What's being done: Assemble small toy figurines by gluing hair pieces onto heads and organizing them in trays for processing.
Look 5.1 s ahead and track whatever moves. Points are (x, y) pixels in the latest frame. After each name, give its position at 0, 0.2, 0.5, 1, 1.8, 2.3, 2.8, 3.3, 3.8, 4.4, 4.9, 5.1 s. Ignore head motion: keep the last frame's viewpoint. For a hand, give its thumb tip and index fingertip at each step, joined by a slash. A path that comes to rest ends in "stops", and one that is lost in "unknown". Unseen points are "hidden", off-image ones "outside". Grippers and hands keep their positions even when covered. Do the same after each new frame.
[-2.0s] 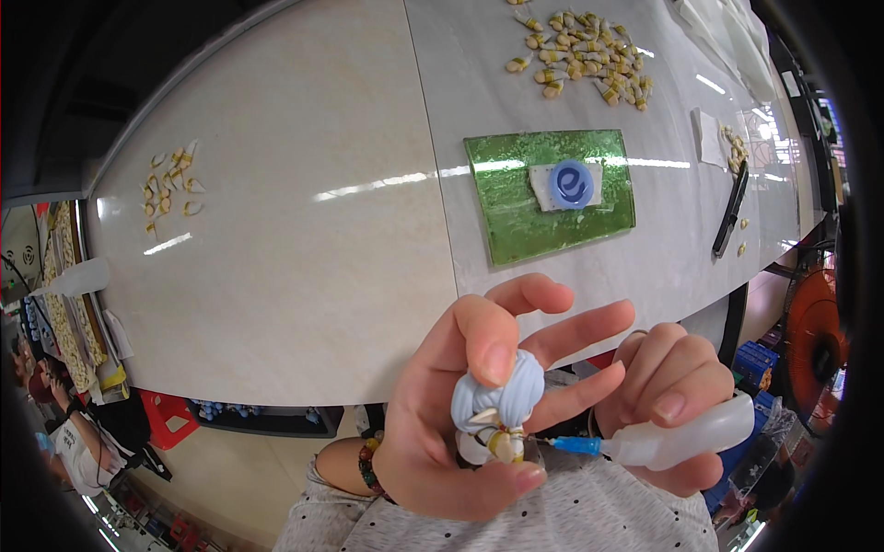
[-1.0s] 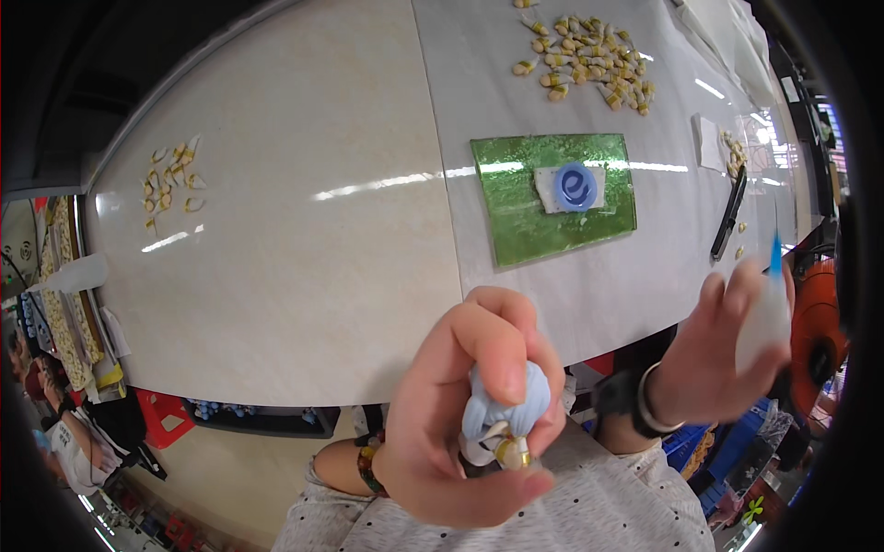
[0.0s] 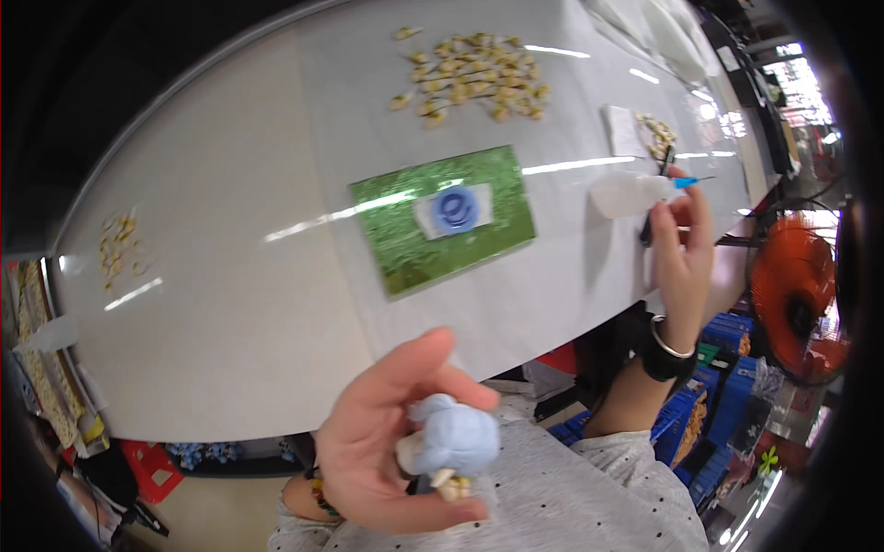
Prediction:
blue-haired toy figurine: (449, 444) (426, 424) (424, 429) (420, 444) (429, 446) (433, 445) (448, 447) (448, 444) (453, 444) (438, 452) (443, 455) (445, 453)
black utility knife: (653, 214) (653, 214) (653, 214) (656, 172) (636, 440) (583, 445) (621, 430) (624, 454) (622, 459) (619, 469) stops
left hand: (480, 516)/(429, 335) (461, 504)/(424, 333) (462, 494)/(447, 372) (463, 500)/(455, 407) (467, 501)/(465, 403) (468, 501)/(475, 407) (478, 498)/(501, 411) (474, 492)/(495, 405) (480, 490)/(501, 402) (463, 524)/(447, 425) (472, 516)/(453, 432) (474, 514)/(454, 424)
right hand: (657, 209)/(670, 181) (651, 207)/(661, 181) (699, 224)/(691, 190) (666, 203)/(674, 169) (678, 466)/(679, 421) (532, 483)/(550, 446) (535, 478)/(558, 446) (528, 484)/(554, 458) (526, 486)/(555, 463) (521, 499)/(549, 471) (532, 502)/(561, 471) (532, 503)/(558, 473)

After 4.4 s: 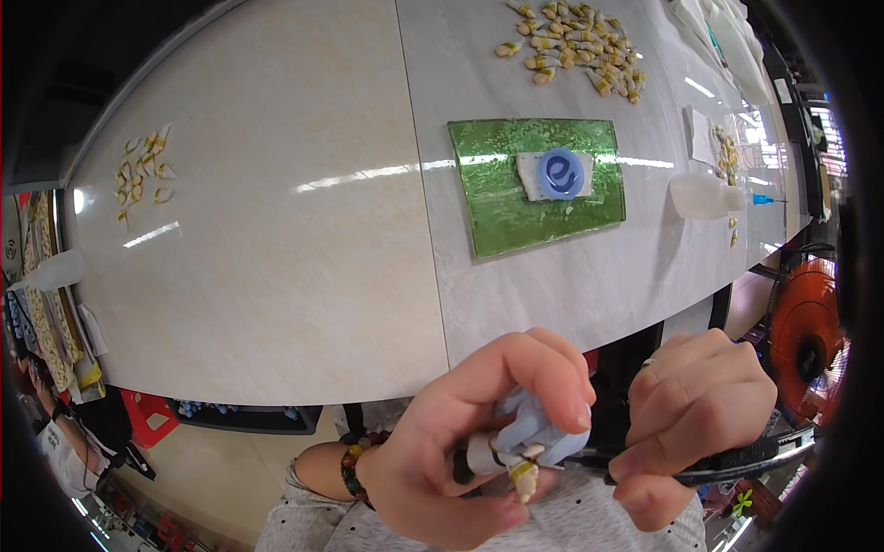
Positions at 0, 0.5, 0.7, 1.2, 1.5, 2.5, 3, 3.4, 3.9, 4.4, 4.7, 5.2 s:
blue-haired toy figurine: (519, 444) (524, 448) (526, 446) (514, 454) (516, 471) (520, 434) (537, 434) (527, 440) (686, 369) (690, 231) (685, 220) hidden
black utility knife: (702, 468) (705, 466) (704, 465) (694, 467) (687, 478) (760, 317) (700, 224) stops
left hand: (530, 525)/(541, 415) (543, 516)/(544, 423) (545, 515)/(545, 413) (553, 502)/(579, 377) (551, 540)/(546, 457) (524, 471)/(506, 330) (572, 496)/(531, 372) (558, 501)/(499, 420) (580, 485)/(552, 333) (506, 406)/(494, 297) (482, 393)/(490, 286) (380, 423)/(371, 304)
right hand: (599, 498)/(631, 470) (604, 502)/(638, 469) (605, 502)/(636, 471) (620, 515)/(649, 478) (667, 512)/(675, 475) (759, 247)/(764, 244) (739, 245)/(759, 217) (532, 483)/(542, 415) (680, 397)/(697, 360) (682, 242)/(684, 241) (672, 225)/(674, 220) (727, 271)/(727, 267)

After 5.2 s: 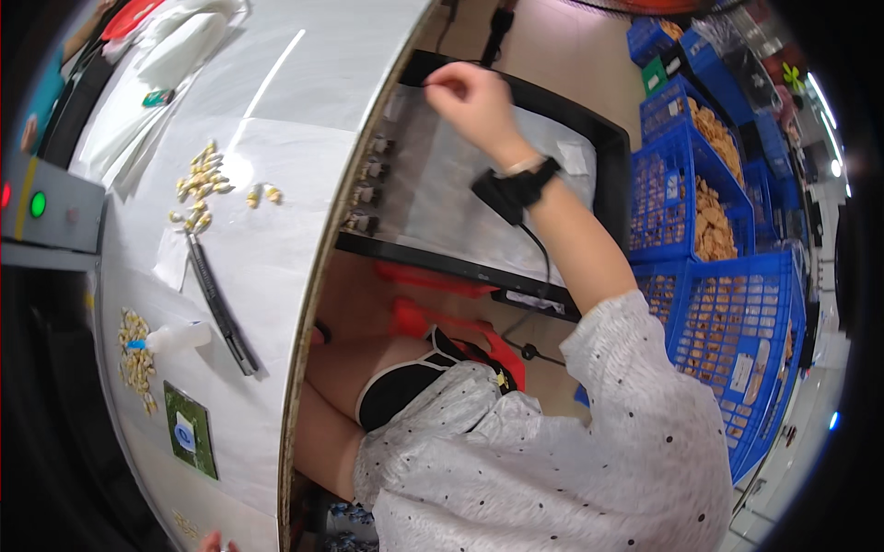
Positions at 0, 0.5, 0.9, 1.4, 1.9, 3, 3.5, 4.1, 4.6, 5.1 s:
left hand: outside/(187, 534) (84, 471)/(75, 457) (62, 380)/(49, 349) (77, 354)/(55, 323) (47, 369)/(51, 363) (82, 356)/(77, 320) (80, 376)/(83, 364) (68, 363)/(61, 356) (31, 326)/(25, 320) (41, 327)/(38, 326)
right hand: (436, 94)/(436, 87) (221, 367)/(181, 279) (219, 333)/(203, 299) (217, 329)/(201, 297) (219, 341)/(188, 282) (387, 214)/(388, 212) (374, 208)/(382, 219) (365, 212)/(371, 220) (365, 215)/(371, 222) (359, 214)/(365, 224)

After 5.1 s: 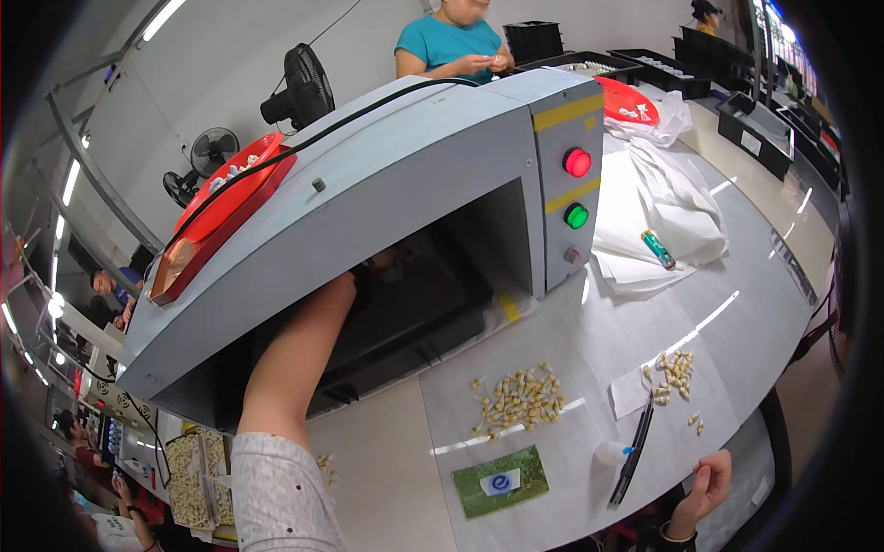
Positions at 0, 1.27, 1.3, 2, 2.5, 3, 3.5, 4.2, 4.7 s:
empty black tray with paper liner: (387, 320) (387, 320) (387, 320) (341, 354) (322, 482) outside (726, 510) hidden outside
left hand: (408, 239)/(397, 228) (402, 533)/(395, 496) (399, 531)/(389, 492) (240, 408)/(229, 397) (212, 531)/(200, 511) unknown
right hand: (709, 466)/(703, 470) (684, 506)/(683, 501) (684, 507)/(682, 502) outside/(712, 541) (582, 430)/(536, 440) outside unknown

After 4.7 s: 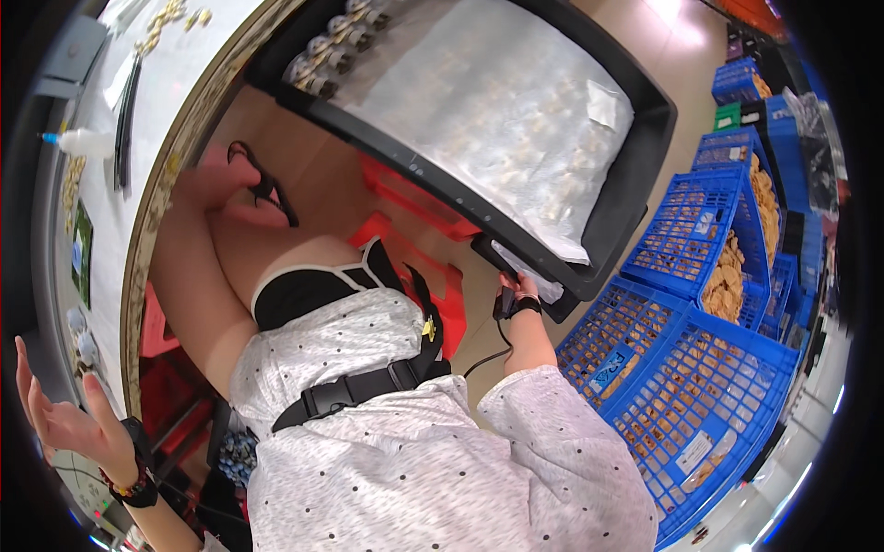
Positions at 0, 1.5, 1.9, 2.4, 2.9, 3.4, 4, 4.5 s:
left hand: (65, 374)/(29, 372) (350, 399)/(359, 385) (337, 386)/(344, 373) (342, 388)/(341, 370) (334, 368)/(335, 366) (381, 387)/(387, 376) (349, 427)/(357, 416) (319, 463)/(320, 455)
right hand: (519, 270)/(510, 271) (219, 425)/(234, 422) (128, 401)/(160, 396) (121, 374)/(149, 395) (123, 381)/(146, 400) (121, 359)/(149, 399) (122, 366)/(150, 401) (122, 371)/(147, 394)

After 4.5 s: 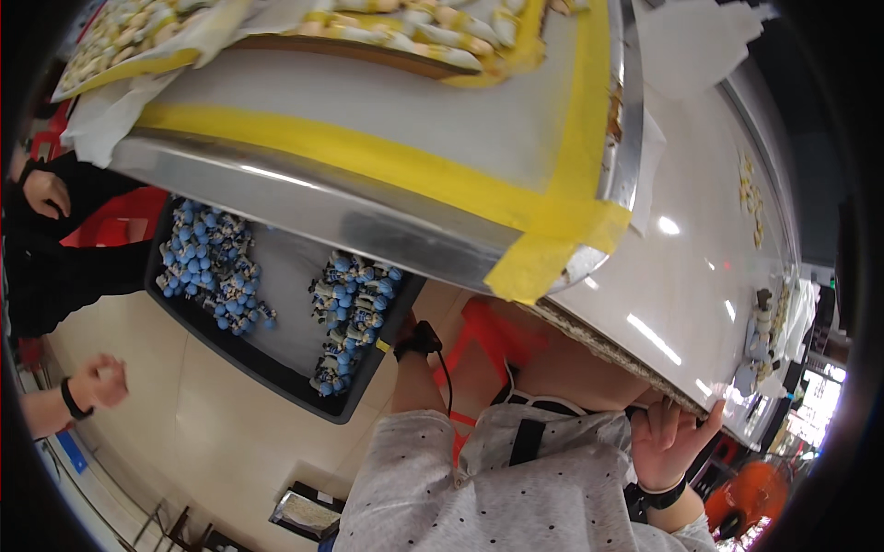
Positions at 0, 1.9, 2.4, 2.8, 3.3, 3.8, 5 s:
black tray with rows of figurines: hidden hidden (302, 308) (369, 340) (432, 434) (501, 499) (729, 518)
left hand: (310, 378)/(328, 379) (241, 413)/(265, 424) (357, 315)/(351, 315) (385, 420)/(371, 412) (384, 498)/(383, 498) (447, 542)/(445, 533) outside
right hand: (723, 396)/(684, 393) (723, 399)/(683, 409) (719, 392)/(683, 391) (689, 393)/(643, 388) (559, 452)/(566, 382) (610, 467)/(609, 423) (737, 501)/(773, 457)

